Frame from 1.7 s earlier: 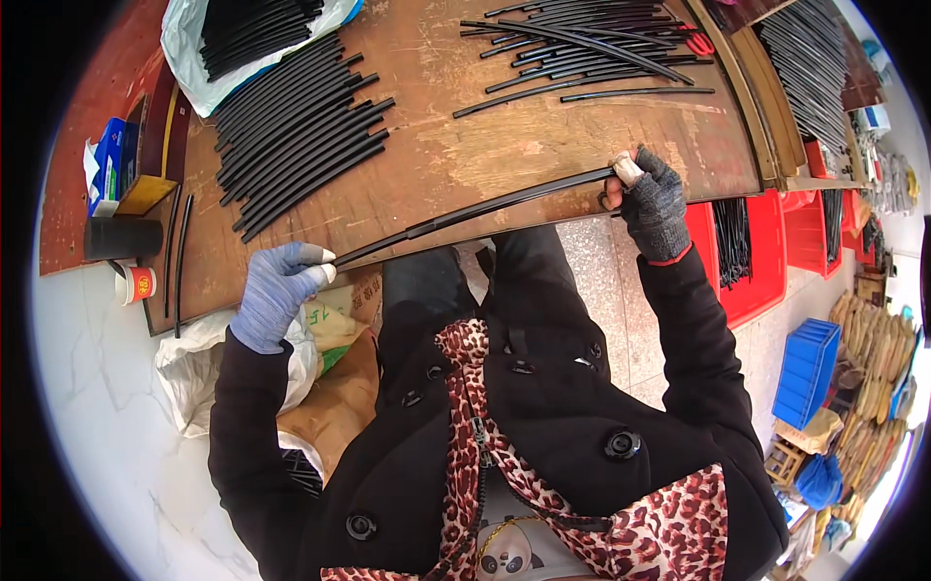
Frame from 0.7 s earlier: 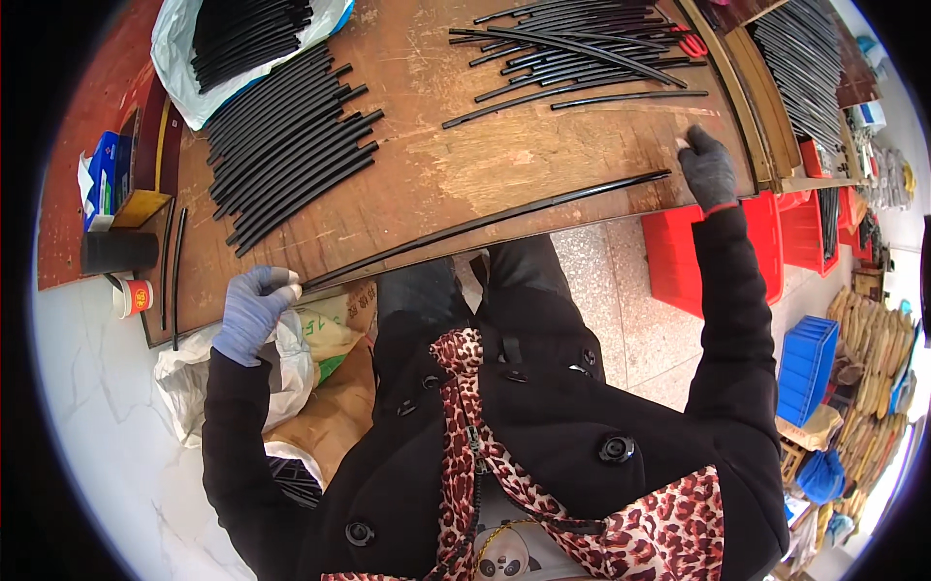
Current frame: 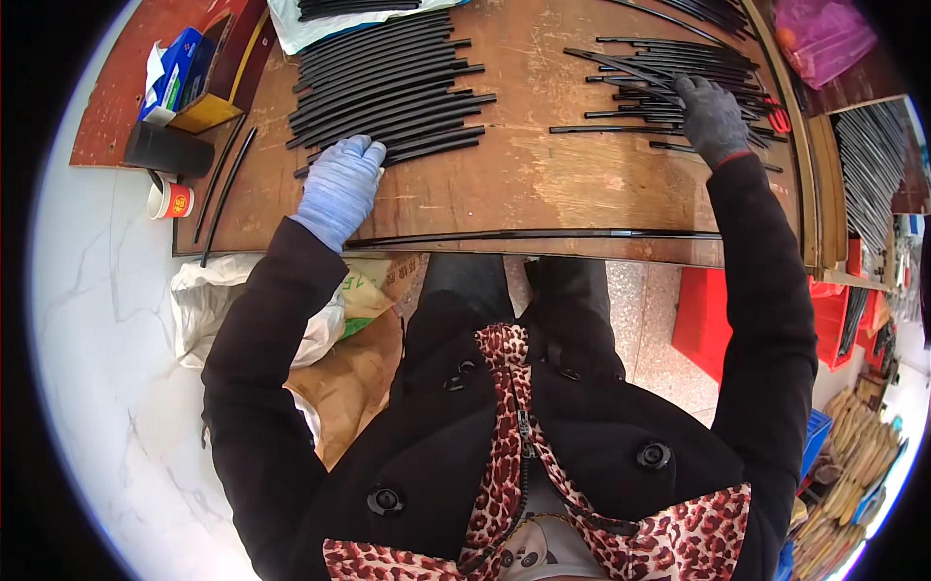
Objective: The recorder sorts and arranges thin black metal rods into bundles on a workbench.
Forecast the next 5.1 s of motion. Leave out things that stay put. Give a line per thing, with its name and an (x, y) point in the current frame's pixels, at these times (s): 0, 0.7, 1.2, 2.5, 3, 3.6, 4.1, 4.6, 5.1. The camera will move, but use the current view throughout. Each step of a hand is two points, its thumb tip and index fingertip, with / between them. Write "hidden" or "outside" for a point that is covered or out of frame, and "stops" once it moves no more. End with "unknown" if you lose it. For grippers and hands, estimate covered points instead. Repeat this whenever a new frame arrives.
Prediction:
black outer tube: (390, 155) (434, 200) (445, 213) (474, 250) (572, 231) (657, 225) (650, 225) (639, 219) (683, 229)
thin black metal rod: (684, 94) (642, 204) (648, 215) hidden (428, 231) (468, 227) (453, 226) (445, 223) (457, 234)
left hand: (371, 168)/(372, 147) (389, 211)/(404, 191) (400, 221)/(413, 200) (468, 245)/(471, 229) (374, 244)/(381, 235) (379, 231)/(390, 223) (374, 233)/(384, 224) (371, 231)/(381, 219) (356, 237)/(364, 227)
right hand: (693, 103)/(679, 82) (671, 234)/(665, 207) (674, 242)/(669, 216) (603, 243)/(593, 230) (688, 213)/(677, 218) (711, 230)/(707, 219) (719, 228)/(712, 222) (708, 221)/(704, 222) (767, 241)/(763, 238)

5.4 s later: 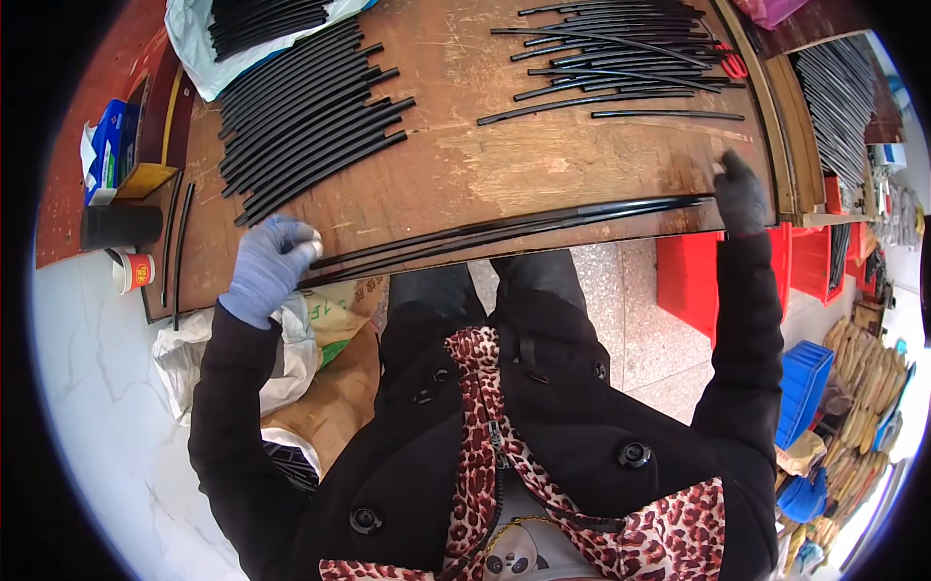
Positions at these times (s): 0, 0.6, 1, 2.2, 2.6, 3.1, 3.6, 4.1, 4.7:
black outer tube: hidden (323, 180) (356, 199) (381, 230) (438, 239) (489, 218) (608, 195) (643, 172) (561, 186)
thin black metal rod: hidden (626, 118) (585, 178) (568, 194) (470, 213) (335, 250) (389, 242) (422, 205) (374, 226)
thin black metal rod: hidden hidden hidden hidden hidden hidden (583, 101) (583, 101) (589, 120)
left hand: (311, 245)/(316, 232) (307, 194)/(310, 173) (325, 222)/(331, 194) (346, 236)/(359, 220) (402, 245)/(409, 222) (316, 248)/(321, 236) (292, 267)/(303, 255) (289, 247)/(296, 238) (295, 185)/(294, 161)
right hand: (720, 174)/(723, 157) (669, 140)/(647, 111) (640, 196)/(617, 159) (676, 175)/(661, 169) (600, 214)/(587, 198) (652, 182)/(636, 178) (710, 170)/(702, 169) (716, 160)/(707, 160) (605, 117)/(589, 96)

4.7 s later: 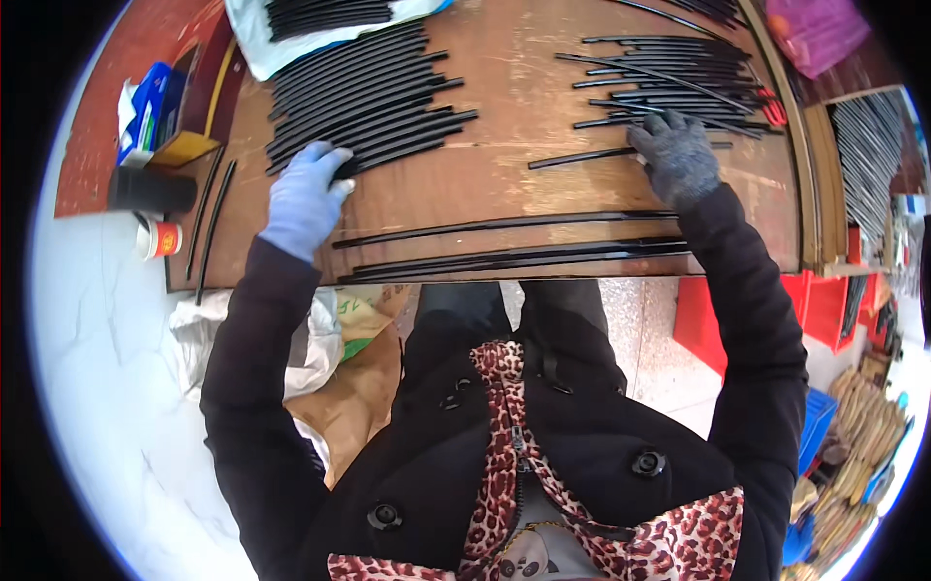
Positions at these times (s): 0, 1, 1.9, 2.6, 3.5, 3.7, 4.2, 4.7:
black outer tube: (361, 166) (403, 204) (415, 228) (430, 240) (520, 243) (547, 241) (563, 232) (629, 204)
thin black metal rod: (633, 151) (627, 191) (631, 210) (610, 214) (449, 230) (412, 235) (424, 229) (426, 212)
left hand: (340, 180)/(341, 156) (364, 223)/(374, 203) (381, 233)/(388, 214) (387, 246)/(398, 233) (372, 252)/(377, 238) (360, 258)/(367, 247) (366, 241)/(376, 228) (330, 234)/(338, 224)
right hand: (650, 151)/(637, 129) (659, 216)/(648, 190) (663, 228)/(650, 203) (697, 209)/(686, 203) (674, 214)/(659, 202) (694, 212)/(677, 200) (693, 216)/(685, 200) (763, 204)/(759, 193)

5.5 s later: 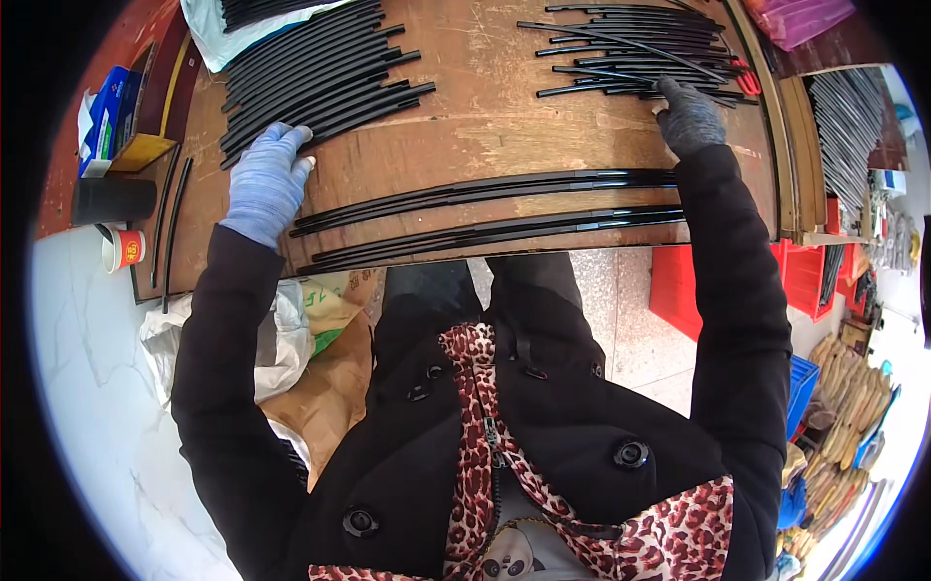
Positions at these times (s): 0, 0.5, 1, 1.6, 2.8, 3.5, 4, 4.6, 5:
black outer tube: (327, 134) (331, 151) (347, 181) (387, 216) (412, 226) (543, 205) (582, 184) (646, 161) (614, 160)
thin black metal rod: hidden (661, 65) (604, 160) (582, 186) hidden (380, 209) (398, 199) (409, 177) (401, 189)
left hand: (297, 162)/(299, 137) (298, 176)/(300, 155) (312, 202)/(317, 178) (333, 213)/(348, 191) (374, 228)/(392, 203) (327, 237)/(332, 224) (329, 227)/(333, 217) (291, 212)/(293, 206) (297, 182)/(298, 174)
right hand: (669, 112)/(661, 88) (664, 93)/(649, 66) (637, 177)/(627, 153) (623, 193)/(612, 170) (566, 197)/(547, 177) (688, 182)/(676, 170) (671, 185)/(666, 172) (721, 164)/(717, 161) (673, 68)/(671, 53)

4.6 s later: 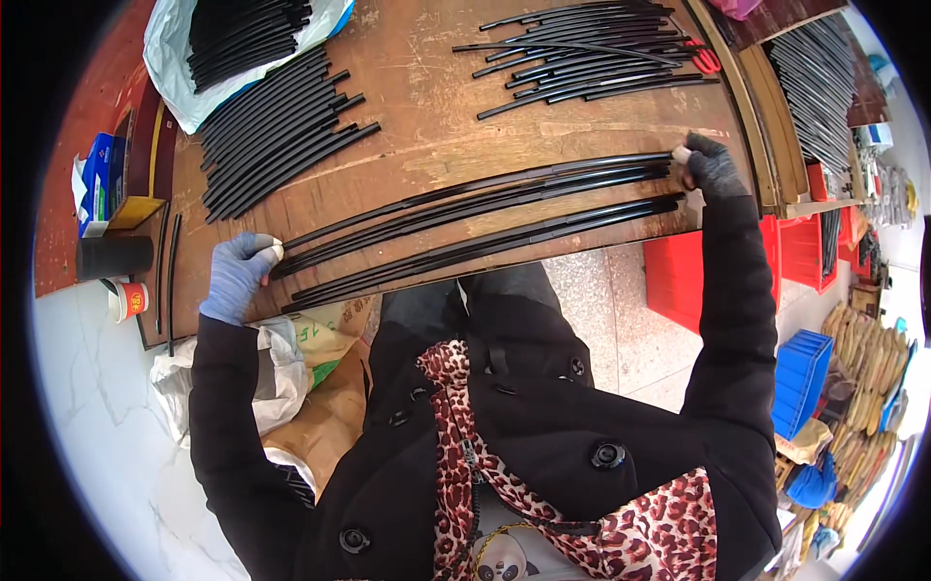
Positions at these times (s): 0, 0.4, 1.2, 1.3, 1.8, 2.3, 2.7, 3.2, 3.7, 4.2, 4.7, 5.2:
black outer tube: (582, 163) (549, 169) (549, 169) (549, 169) hidden hidden hidden hidden hidden hidden hidden hidden
black outer tube: hidden hidden (290, 192) (300, 204) (324, 227) (336, 238) (416, 210) (480, 182) (490, 185) (499, 179) (584, 157) (568, 156)
thin black metal rod: hidden (588, 45) (553, 134) (553, 151) (564, 165) (556, 152) (528, 182) (343, 226) (352, 229) (344, 219) (353, 214) (363, 213)
left hand: (272, 257)/(273, 251) (273, 230)/(273, 222) (286, 221)/(292, 200) (290, 231)/(297, 207) (310, 239)/(310, 217) (313, 254)/(317, 238) (346, 247)/(349, 223) (304, 250)/(305, 237) (298, 261)/(300, 248) (287, 249)/(288, 230) (260, 259)/(266, 249) (275, 246)/(276, 239)
right hand: (684, 150)/(681, 147) (617, 61)/(613, 47) (593, 156)/(576, 130) (591, 172)/(576, 149) (601, 184)/(583, 163) (639, 115)/(635, 84) (548, 204)/(542, 175) (609, 159)/(594, 149) (614, 156)/(602, 152) (620, 155)/(610, 154) (695, 141)/(689, 136) (659, 110)/(658, 96)

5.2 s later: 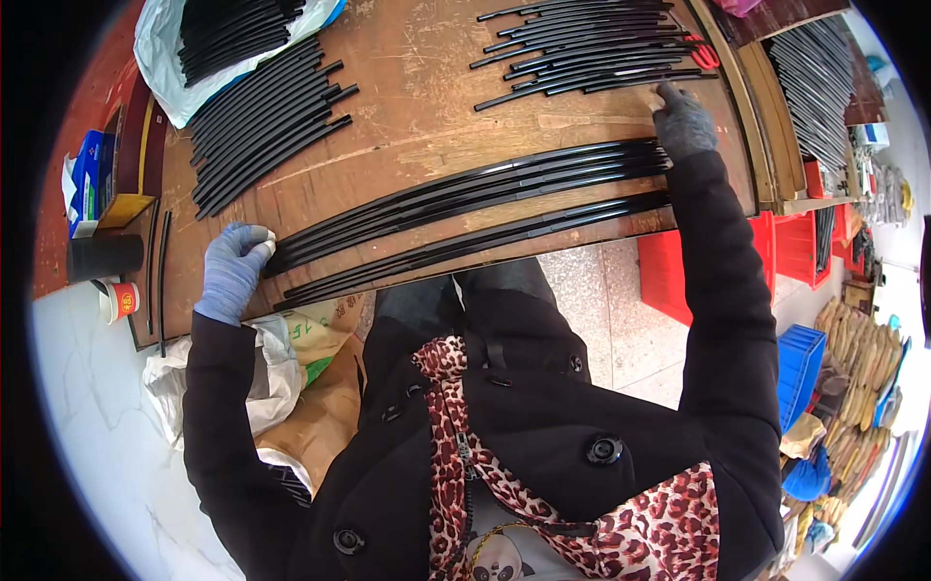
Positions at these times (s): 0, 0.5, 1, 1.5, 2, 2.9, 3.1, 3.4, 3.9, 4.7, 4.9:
black outer tube: (575, 150) (474, 161) (474, 161) hidden hidden hidden hidden hidden hidden hidden hidden
black outer tube: hidden (275, 163) (309, 182) (331, 200) (343, 204) (352, 208) (342, 212) (337, 213) (382, 217) (477, 182) (511, 160)
thin black metal rod: hidden (642, 97) (559, 132) (555, 149) (556, 163) (549, 156) (527, 154) (551, 145) (495, 179) (333, 229) (344, 208)
left hand: (267, 242)/(267, 236) (262, 185)/(262, 163) (281, 216)/(280, 195) (290, 226)/(299, 207) (304, 229)/(312, 214) (320, 236)/(330, 221) (306, 241)/(315, 226) (301, 245)/(309, 228) (317, 248)/(326, 230) (276, 264)/(282, 246) (276, 250)/(282, 235)
right hand: (658, 106)/(657, 91) (642, 106)/(620, 84) (556, 145)/(524, 113) (556, 160)/(520, 138) (547, 176)/(524, 154) (532, 177)/(502, 154) (549, 138)/(533, 106) (673, 137)/(661, 124) (535, 175)/(515, 154) (631, 156)/(620, 140) (643, 145)/(637, 129)

